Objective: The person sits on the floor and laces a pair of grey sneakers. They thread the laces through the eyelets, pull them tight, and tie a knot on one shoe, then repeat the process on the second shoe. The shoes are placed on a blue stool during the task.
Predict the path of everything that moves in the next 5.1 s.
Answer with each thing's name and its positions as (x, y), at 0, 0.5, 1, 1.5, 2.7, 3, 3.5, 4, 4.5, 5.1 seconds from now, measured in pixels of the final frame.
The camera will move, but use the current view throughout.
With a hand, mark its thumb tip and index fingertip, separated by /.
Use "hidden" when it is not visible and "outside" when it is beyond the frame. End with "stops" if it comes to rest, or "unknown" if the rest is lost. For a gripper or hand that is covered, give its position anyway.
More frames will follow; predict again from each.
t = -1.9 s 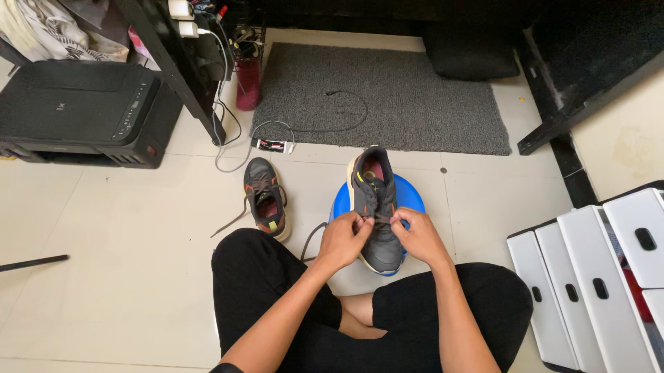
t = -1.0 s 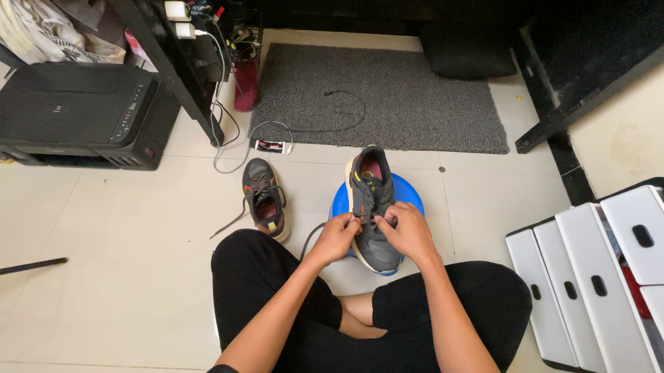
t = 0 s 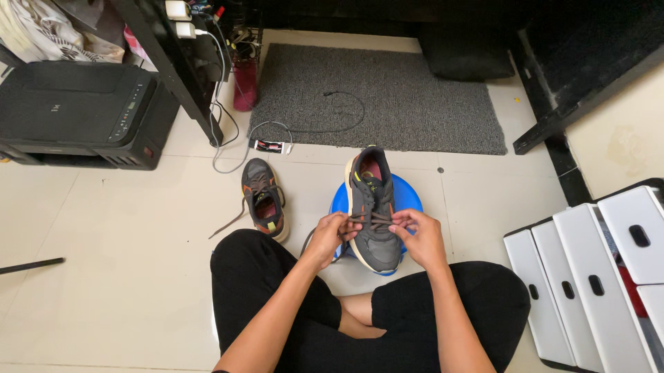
grey-brown shoelace: (371, 220) (372, 220) (368, 219) (359, 217) (314, 186) (303, 202) (295, 183) (324, 233) (364, 217) (368, 225)
left hand: (344, 214)/(349, 222) (350, 214)/(354, 224) (356, 218)/(355, 226) (342, 208)/(342, 216) (256, 143)/(257, 135) (260, 162)/(259, 153) (208, 113)/(208, 110) (312, 186)/(317, 167) (354, 217)/(356, 215) (356, 231)/(358, 227)
right hand: (391, 228)/(394, 217) (386, 226)/(387, 222) (377, 220)/(391, 213) (382, 223)/(388, 216) (384, 211)/(386, 196) (386, 210)/(385, 197) (387, 210)/(392, 201) (388, 207)/(390, 202) (374, 224)/(372, 210) (383, 220)/(375, 219)

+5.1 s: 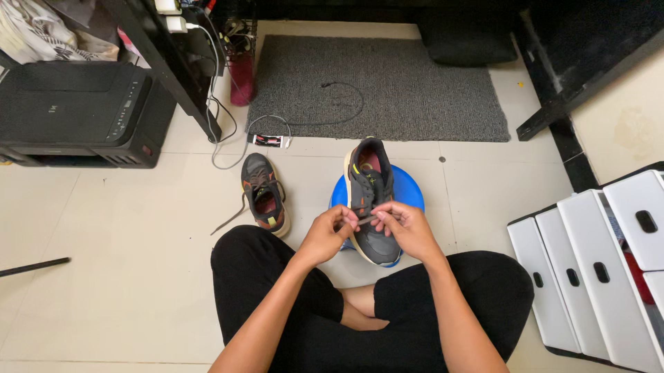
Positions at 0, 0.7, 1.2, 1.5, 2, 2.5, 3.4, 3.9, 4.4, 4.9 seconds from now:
left hand: (353, 226)/(355, 222) (369, 225)/(366, 222) (367, 227)/(365, 225) (366, 227)/(365, 225) (361, 225)/(359, 222) (365, 223)/(362, 221) (371, 217)/(368, 216) (372, 218)/(366, 212) (373, 198)/(365, 170) (373, 183)/(369, 181)
right hand: (380, 214)/(372, 213) (376, 222)/(371, 220) (375, 223)/(373, 219) (375, 224)/(372, 219) (390, 205)/(385, 197) (377, 219)/(375, 212) (378, 207)/(374, 203) (385, 208)/(382, 209) (375, 187)/(377, 187) (378, 181)/(380, 177)

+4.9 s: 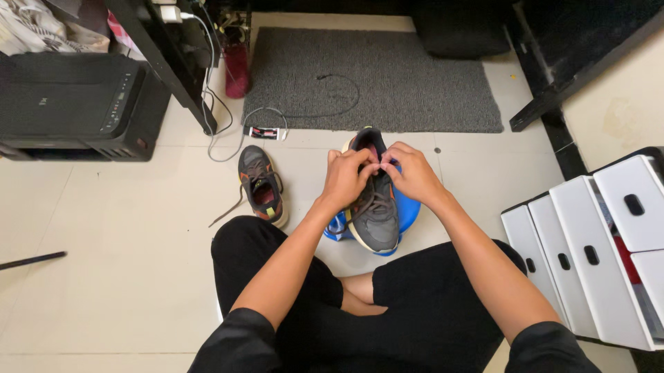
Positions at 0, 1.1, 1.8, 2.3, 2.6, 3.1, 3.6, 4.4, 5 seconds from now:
grey-brown shoelace: (376, 197) (388, 193) (390, 198) (445, 183) (400, 194) (409, 182) (397, 190) (378, 197) (381, 197)
left hand: (378, 167)/(374, 165) (382, 192)/(381, 189) (387, 196)/(380, 191) (379, 183)/(374, 183) (372, 183)/(371, 180) (364, 191)/(366, 189) (362, 204)/(369, 196) (367, 204)/(367, 198) (380, 206)/(372, 200)
right hand: (383, 166)/(385, 161) (396, 177)/(399, 174) (402, 193)/(403, 193) (545, 182)/(549, 182) (417, 196)/(420, 182) (435, 172)/(435, 173) (408, 191)/(411, 183) (384, 194)/(384, 185) (387, 198)/(385, 185)

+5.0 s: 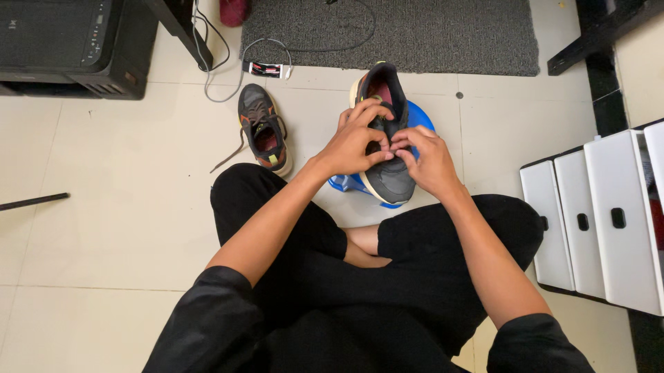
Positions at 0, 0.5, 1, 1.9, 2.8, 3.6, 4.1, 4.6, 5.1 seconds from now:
grey sneaker: (385, 134) (387, 134) (380, 135) (386, 141) (385, 150) (387, 146) (379, 145) (379, 142) (379, 138)
grey-brown shoelace: (391, 151) (402, 145) (408, 141) (394, 153) (396, 158) (465, 164) (478, 167) (457, 172) (378, 152)
left hand: (389, 161)/(381, 153) (389, 154)/(377, 154) (395, 156)/(375, 151) (391, 158)/(384, 137) (398, 126)/(394, 107) (392, 138)/(399, 106) (376, 133)/(400, 116) (379, 130)/(375, 93) (360, 158)/(360, 151)
right hand: (398, 152)/(397, 137) (410, 138)/(416, 134) (425, 125)/(424, 126) (400, 145)/(414, 129) (399, 147)/(410, 141) (482, 176)/(479, 173) (560, 190)/(555, 196) (531, 176)/(525, 167) (397, 177)/(396, 155)

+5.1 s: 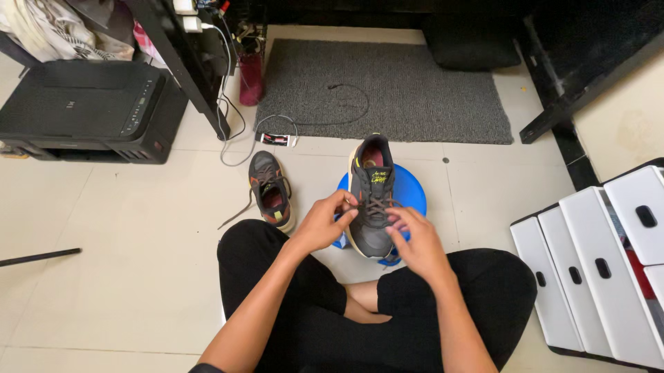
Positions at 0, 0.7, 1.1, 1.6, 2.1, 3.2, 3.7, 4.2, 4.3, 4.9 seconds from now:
grey-brown shoelace: (371, 207) (366, 219) (390, 222) (363, 227) (376, 219) (389, 194) stops
left hand: (355, 213)/(355, 207) (358, 238)/(367, 221) (343, 229)/(344, 229) (336, 227)/(338, 211) (367, 226)/(371, 219) (378, 192)/(378, 191) (376, 193)/(380, 194) (380, 191)/(382, 191) stops
right hand: (390, 230)/(388, 210) (358, 236)/(351, 223) (444, 221)/(431, 213) (388, 222)/(389, 220) (384, 219)/(384, 217) (396, 185)/(399, 172) (398, 188)/(399, 174) (392, 188)/(399, 178) stops

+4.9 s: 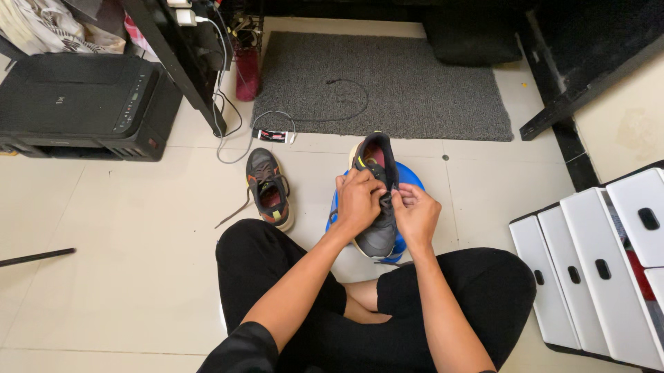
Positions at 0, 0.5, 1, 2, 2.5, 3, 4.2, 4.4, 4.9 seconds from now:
grey-brown shoelace: (387, 197) (389, 201) (388, 201) (390, 199) (391, 200) (394, 201) (396, 200) (407, 198) (402, 201)
left hand: (383, 191)/(383, 190) (381, 193)/(382, 194) (379, 192)/(381, 194) (383, 192)/(385, 192) (390, 192)/(389, 188) (389, 196)/(395, 185) (385, 197)/(398, 168) stops
right hand: (395, 192)/(400, 185) (398, 192)/(400, 189) (398, 193)/(402, 190) (397, 191)/(399, 188) (399, 195)/(400, 188) (407, 193)/(405, 194) (401, 194)/(401, 193) (430, 190)/(428, 191) (410, 200)/(405, 199)

